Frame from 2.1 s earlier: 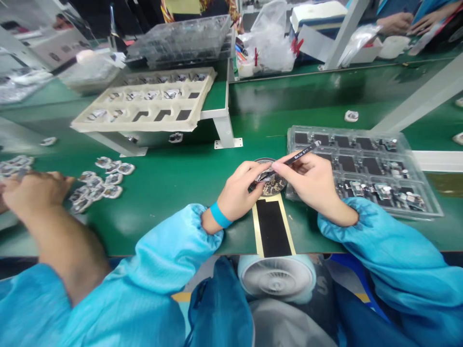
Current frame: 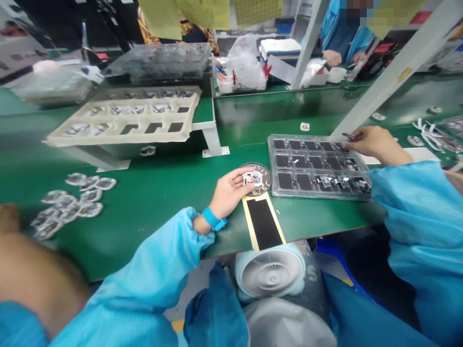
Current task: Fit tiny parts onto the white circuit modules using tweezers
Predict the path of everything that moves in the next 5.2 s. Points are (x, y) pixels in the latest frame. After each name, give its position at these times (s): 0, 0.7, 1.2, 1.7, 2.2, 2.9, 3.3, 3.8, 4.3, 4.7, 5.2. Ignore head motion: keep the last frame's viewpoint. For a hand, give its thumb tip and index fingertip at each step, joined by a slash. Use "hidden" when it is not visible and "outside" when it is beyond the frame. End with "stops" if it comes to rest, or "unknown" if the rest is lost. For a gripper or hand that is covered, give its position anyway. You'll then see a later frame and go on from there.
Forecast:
black tweezers: (352, 138) (272, 158) (266, 163) (266, 164) (265, 165) (267, 165) (265, 170) (274, 161) (263, 173) (261, 176) (271, 164)
white circuit module: (252, 179) (245, 169) (248, 167) (249, 168) (249, 168) (252, 168) (254, 169) (256, 174) (248, 174) (248, 175) (212, 162)
small circuit board: (341, 146) (253, 169) (250, 170) (251, 171) (249, 171) (251, 171) (251, 172) (253, 175) (249, 175) (248, 175) (211, 163)
left hand: (260, 185)/(255, 171) (251, 176)/(246, 162) (252, 179)/(248, 160) (251, 180)/(248, 161) (253, 179)/(248, 163) (256, 177)/(253, 166) (257, 176)/(254, 174) (254, 180)/(253, 180) (249, 180)/(251, 179) (248, 182)/(249, 181) (206, 157)/(207, 166)
right hand: (338, 144)/(354, 141) (256, 172)/(260, 173) (254, 173)/(258, 180) (254, 174)/(260, 180) (252, 176)/(261, 175) (253, 176)/(256, 172) (252, 176)/(261, 175) (261, 165)/(261, 169) (257, 179)/(251, 175) (256, 180)/(251, 178) (263, 168)/(262, 167)

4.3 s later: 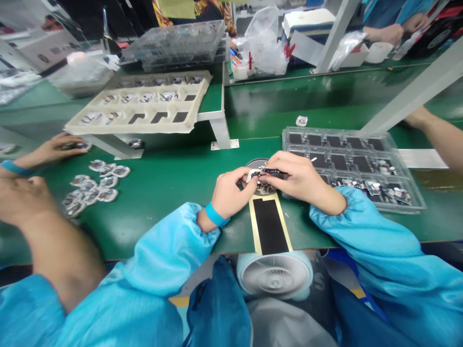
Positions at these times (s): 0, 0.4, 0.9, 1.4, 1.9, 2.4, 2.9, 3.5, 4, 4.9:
black tweezers: (272, 173) (270, 175) (282, 162) (352, 132) (296, 158) (290, 156) (287, 165) (286, 166) (287, 170) (289, 165)
white circuit module: (252, 175) (252, 176) (216, 157) (178, 140) stops
white circuit module: (302, 120) (302, 120) (302, 120) (302, 120) (302, 120) (262, 143) (253, 174) (250, 171) (247, 169) (246, 169)
small circuit board: (254, 174) (253, 175) (216, 157) (178, 140) stops
left hand: (256, 178)/(258, 177) (255, 180)/(256, 179) (213, 150)/(213, 159) (235, 147)/(227, 152) (290, 129)/(290, 115) (262, 153)/(250, 138) (255, 172)/(259, 165) (254, 173)/(256, 161) (253, 172)/(251, 158) (255, 169)/(251, 158)
right hand: (264, 179)/(258, 174) (263, 179)/(258, 176) (273, 165)/(272, 164) (350, 116)/(323, 144) (288, 145)/(286, 167) (280, 161)/(280, 160) (272, 172)/(273, 170) (271, 172)/(273, 172) (271, 176)/(270, 171) (273, 169)/(273, 170)

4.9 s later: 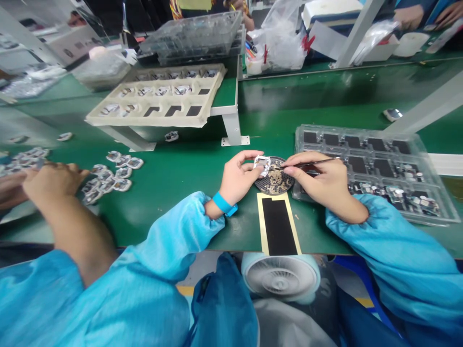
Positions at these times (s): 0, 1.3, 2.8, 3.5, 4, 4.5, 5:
black tweezers: (304, 164) (294, 178) (308, 168) (303, 170) (310, 166) (312, 159) (313, 160)
white circuit module: (262, 166) (258, 169) (265, 176) (265, 175) (267, 172) stops
left hand: (266, 167)/(263, 156) (267, 165)/(263, 161) (271, 173)/(270, 168) (271, 172)/(270, 167) (271, 165)/(272, 160) (269, 161)/(270, 153) (268, 162)/(269, 154)
right hand: (286, 167)/(287, 168) (281, 187)/(282, 184) (288, 174)/(288, 171) (286, 176)/(285, 173) (290, 173)/(290, 169) (292, 162)/(296, 163) (304, 156)/(303, 164)

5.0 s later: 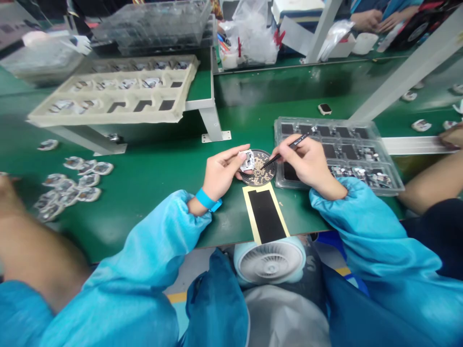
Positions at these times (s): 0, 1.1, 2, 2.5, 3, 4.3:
black tweezers: (288, 148) (311, 138) (274, 150) (275, 150) (275, 153) (277, 156)
small circuit board: (370, 154) (290, 146) (256, 157) (253, 158) (255, 160) (252, 166)
left hand: (249, 154)/(249, 147) (248, 156)/(250, 156) (256, 167)/(253, 146) (257, 166)/(253, 147) (260, 164)/(258, 155) (253, 169)/(258, 163)
right hand: (279, 146)/(280, 154) (293, 149)/(296, 147) (256, 159)/(265, 166) (256, 163)/(264, 158) (256, 165)/(262, 164) (262, 164)/(262, 165)

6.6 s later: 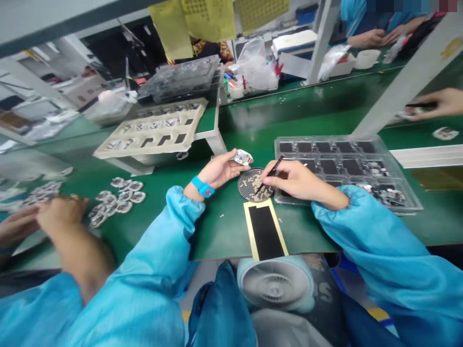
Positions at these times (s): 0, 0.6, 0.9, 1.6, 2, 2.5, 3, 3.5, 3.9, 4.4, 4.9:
black tweezers: (269, 174) (271, 173) (270, 177) (272, 178) (270, 178) (271, 179) (268, 187) (267, 187) (266, 188) (273, 178) (267, 180)
white circuit module: (243, 157) (227, 179) (232, 180) (231, 177) (230, 176) (229, 174) (232, 182) (235, 189) stops
left hand: (239, 148)/(248, 156) (241, 177)/(241, 176) (245, 175)/(249, 173) (240, 172)/(244, 168) (238, 171)/(242, 165) (236, 169)/(242, 167) (249, 186)/(247, 175) (249, 184)/(248, 181) stops
right hand: (262, 180)/(261, 179) (260, 179)/(262, 176) (259, 185)/(258, 179) (259, 184)/(257, 178) (258, 182)/(256, 179) (260, 185)/(257, 183) (259, 197)/(259, 192) (258, 199)/(257, 195) (259, 198)/(257, 196) (261, 185)/(258, 181) (258, 185)/(256, 183)

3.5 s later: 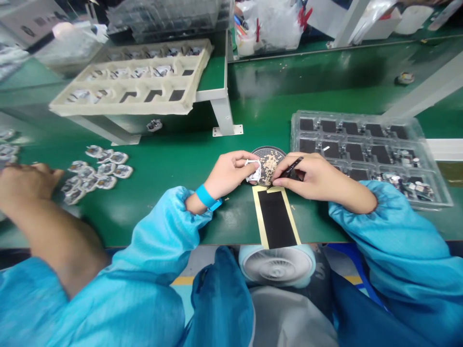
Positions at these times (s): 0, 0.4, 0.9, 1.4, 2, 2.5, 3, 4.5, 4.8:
black tweezers: (288, 171) (286, 171) (300, 160) (292, 162) (302, 158) (313, 153) (311, 159) (418, 122) (281, 147)
white circuit module: (253, 170) (255, 170) (255, 168) (256, 168) (263, 169) (260, 165) (259, 163) (263, 179) (263, 191)
small circuit board: hidden hidden hidden hidden hidden hidden hidden (383, 146) (264, 159)
left hand: (264, 165)/(261, 162) (261, 168)/(261, 161) (263, 167)/(262, 159) (262, 167)/(262, 159) (266, 168)/(270, 153) (266, 166)/(266, 149) (264, 164)/(263, 148) (275, 169)/(270, 172) (277, 175)/(273, 181)
right hand: (275, 183)/(273, 179) (276, 182)/(273, 180) (282, 167)/(281, 162) (278, 167)/(277, 164) (282, 164)/(284, 159) (291, 159)/(296, 156) (286, 165)/(289, 161) (383, 136)/(390, 140) (264, 158)/(264, 156)

